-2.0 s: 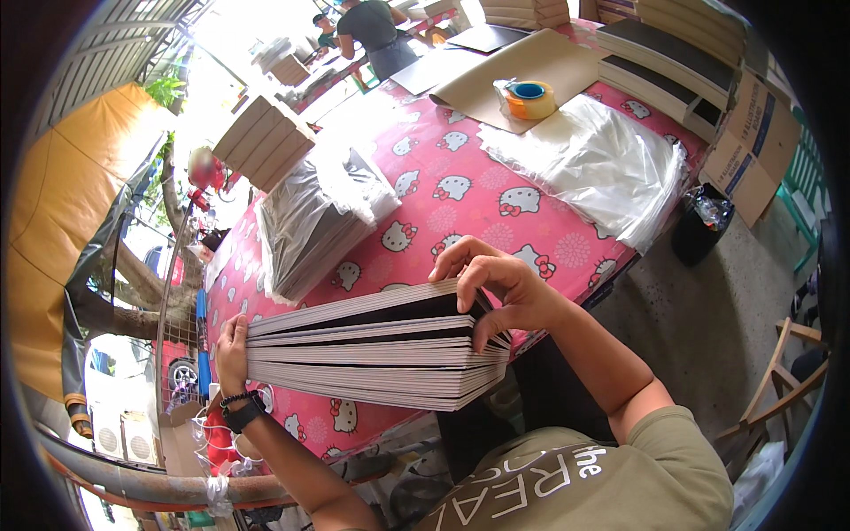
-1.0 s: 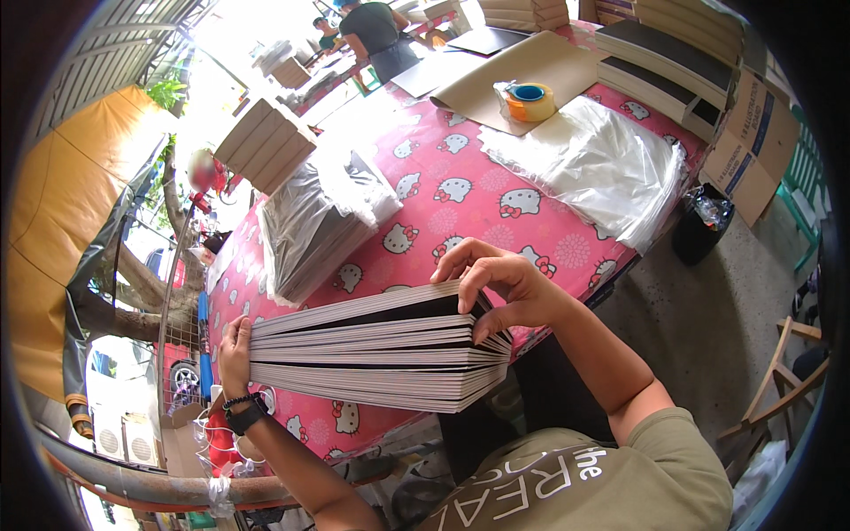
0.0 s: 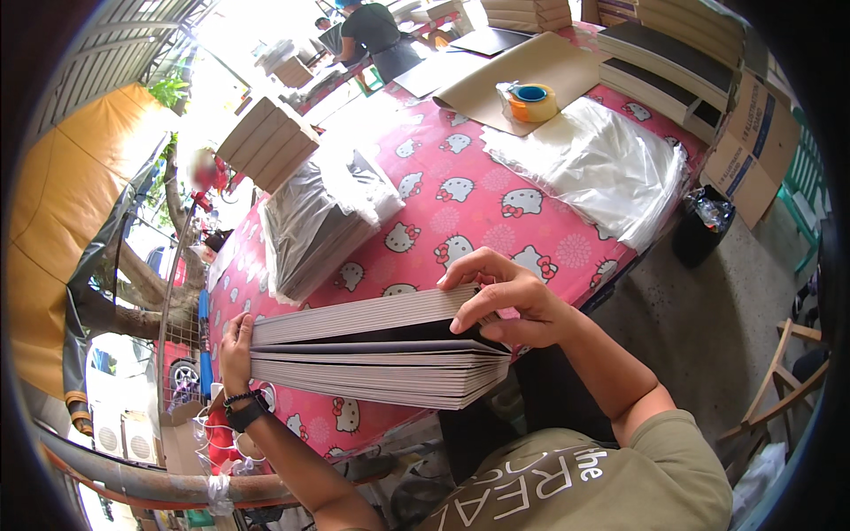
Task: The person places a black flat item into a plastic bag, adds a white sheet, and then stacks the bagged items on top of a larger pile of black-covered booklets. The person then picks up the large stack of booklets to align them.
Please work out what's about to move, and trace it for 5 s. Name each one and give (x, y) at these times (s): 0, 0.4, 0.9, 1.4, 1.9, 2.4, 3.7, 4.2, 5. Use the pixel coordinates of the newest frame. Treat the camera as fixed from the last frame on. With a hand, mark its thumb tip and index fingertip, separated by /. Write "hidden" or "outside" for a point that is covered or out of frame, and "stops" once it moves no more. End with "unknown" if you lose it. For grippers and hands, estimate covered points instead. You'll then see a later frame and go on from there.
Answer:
right hand: (482, 345)/(464, 330) (483, 381)/(462, 329) (480, 372)/(457, 329) (484, 373)/(459, 331) (482, 381)/(459, 337) (478, 373)/(458, 336) (478, 359)/(457, 337) (478, 344)/(458, 355) (478, 385)/(466, 352)

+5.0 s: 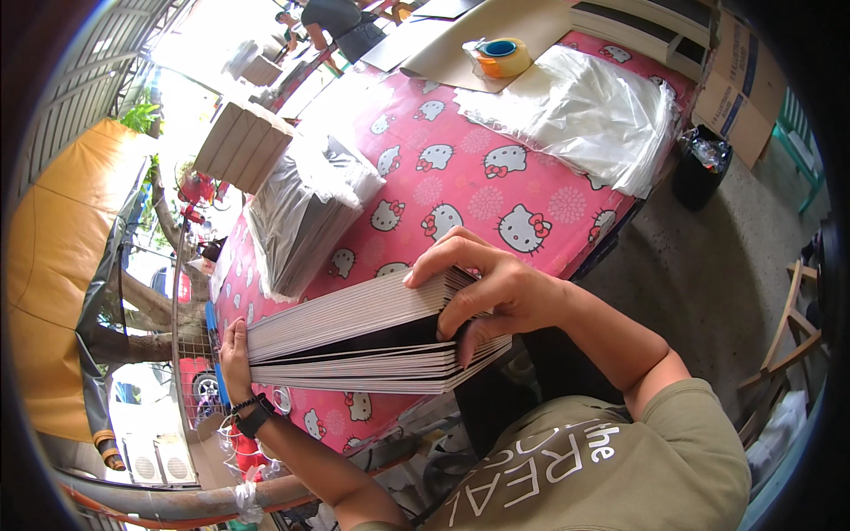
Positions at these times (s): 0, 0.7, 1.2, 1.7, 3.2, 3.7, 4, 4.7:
left hand: (238, 322)/(242, 319) (239, 323)/(242, 319) (238, 325)/(242, 320) (237, 324)/(241, 318) (233, 319)/(239, 317) (235, 320)/(239, 317) (197, 363)/(200, 347) (218, 393)/(229, 354)
right hand: (470, 368)/(451, 334) (468, 370)/(447, 336) (466, 365)/(445, 340) (462, 361)/(438, 339) (454, 364)/(439, 371) (463, 355)/(439, 351) (462, 381)/(453, 265) (451, 376)/(433, 286)

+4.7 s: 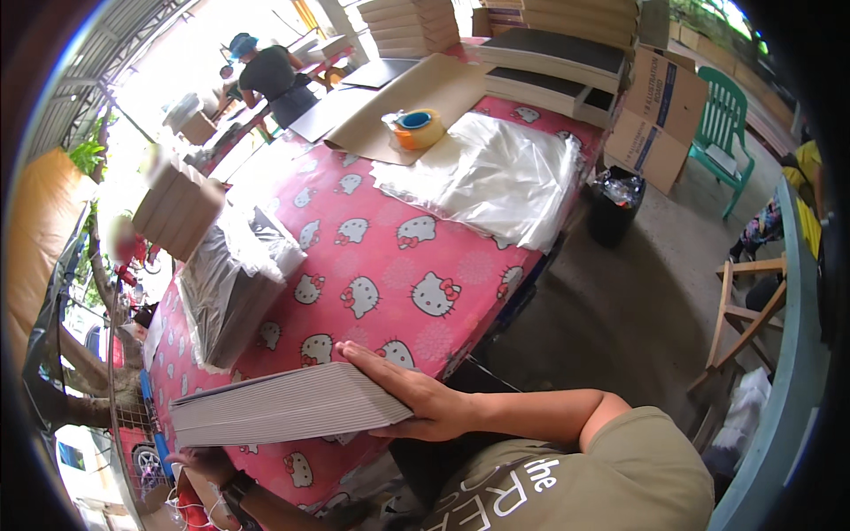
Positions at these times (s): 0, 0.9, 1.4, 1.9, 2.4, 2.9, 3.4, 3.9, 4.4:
stack of black boards: (292, 405) (311, 398) (308, 400) (311, 400) (310, 403) (285, 402) (279, 407) (276, 397) (278, 400)
left hand: (165, 454)/(172, 416) (241, 382)/(233, 355) (242, 382)/(232, 353) unknown
right hand: (379, 429)/(353, 350) (425, 469)/(392, 406) (424, 468)/(395, 412) (427, 469)/(396, 416) (432, 472)/(401, 428) (432, 455)/(402, 403) (411, 412)/(407, 389) (430, 429)/(415, 376) (437, 441)/(410, 356)

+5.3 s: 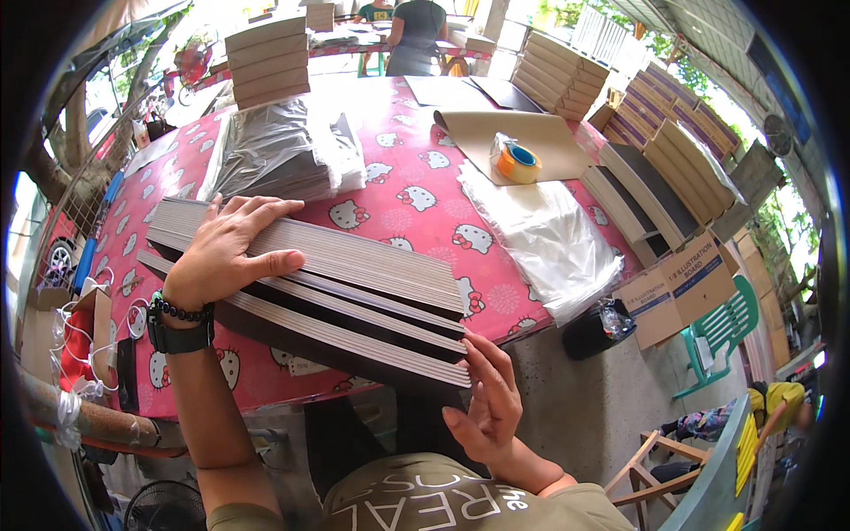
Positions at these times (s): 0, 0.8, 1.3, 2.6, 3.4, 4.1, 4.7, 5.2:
stack of black boards: (316, 292) (312, 295) (309, 295) (306, 297) (306, 296) (303, 295) (299, 297) (313, 289)
right hand: (446, 408)/(473, 339) (474, 388)/(468, 313) (470, 396)/(467, 322) (471, 381)/(462, 302) (473, 385)/(463, 303) (499, 358)/(454, 289) (457, 420)/(479, 301) (412, 378)/(424, 345)

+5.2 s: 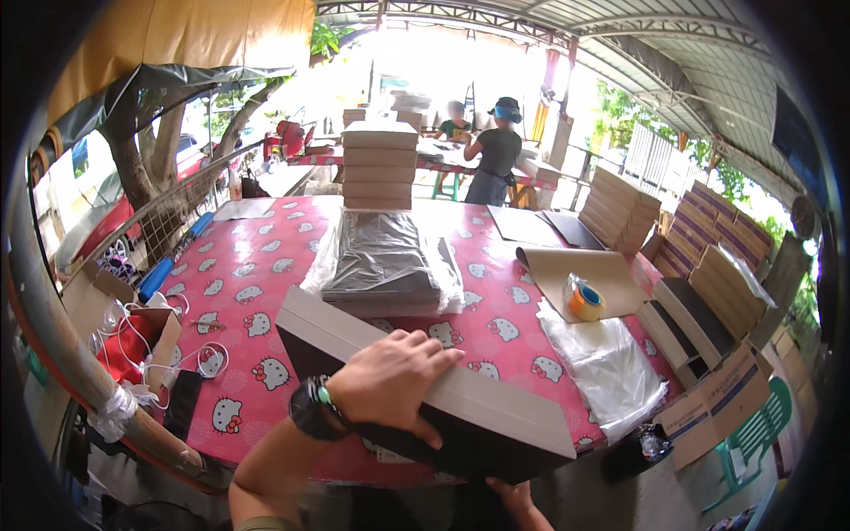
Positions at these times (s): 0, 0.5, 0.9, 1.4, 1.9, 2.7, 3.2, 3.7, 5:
stack of black boards: (425, 392) (471, 323) (444, 348) (464, 338) (472, 422) (473, 431) (468, 435) (457, 427) (463, 426)
left hand: (440, 425)/(456, 354) (403, 382)/(358, 302) (379, 399)/(347, 343) (394, 429)/(361, 391) (409, 402)/(420, 417) (393, 435)/(389, 411) (410, 418)/(409, 406) (369, 414)/(368, 406) (283, 420)/(276, 400)
right hand: (484, 477)/(498, 451) (578, 360)/(596, 290) (555, 318)/(578, 243) (539, 392)/(521, 370) (543, 427)/(528, 436) (539, 469)/(537, 451) (540, 468)/(533, 452) (490, 495)/(483, 491) outside

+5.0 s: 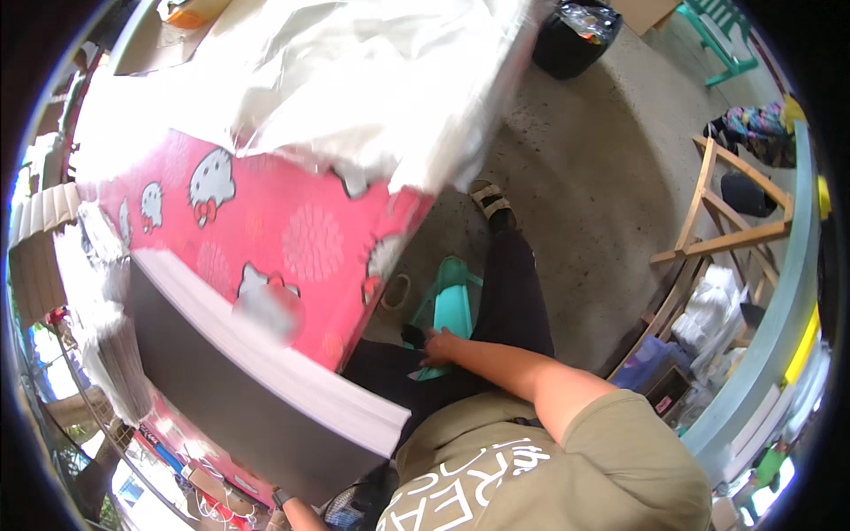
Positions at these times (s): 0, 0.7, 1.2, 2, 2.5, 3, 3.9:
stack of black boards: (252, 392) (252, 392) (252, 392) (258, 430) (255, 420) (264, 396) (301, 359)
green plastic stool: (449, 316) (474, 337) (457, 358) hidden hidden hidden hidden
left hand: (248, 445)/(232, 442) (261, 460)/(247, 457) (247, 463)/(241, 447) (299, 486)/(272, 456) (312, 476)/(301, 449) (382, 443)/(342, 424) (380, 414)/(352, 393)
right hand: (422, 367)/(426, 356) (453, 325)/(456, 319) (410, 282)/(411, 283) (346, 410)/(351, 352) (336, 408)/(311, 359) (420, 385)/(375, 323) (436, 327)/(418, 279)

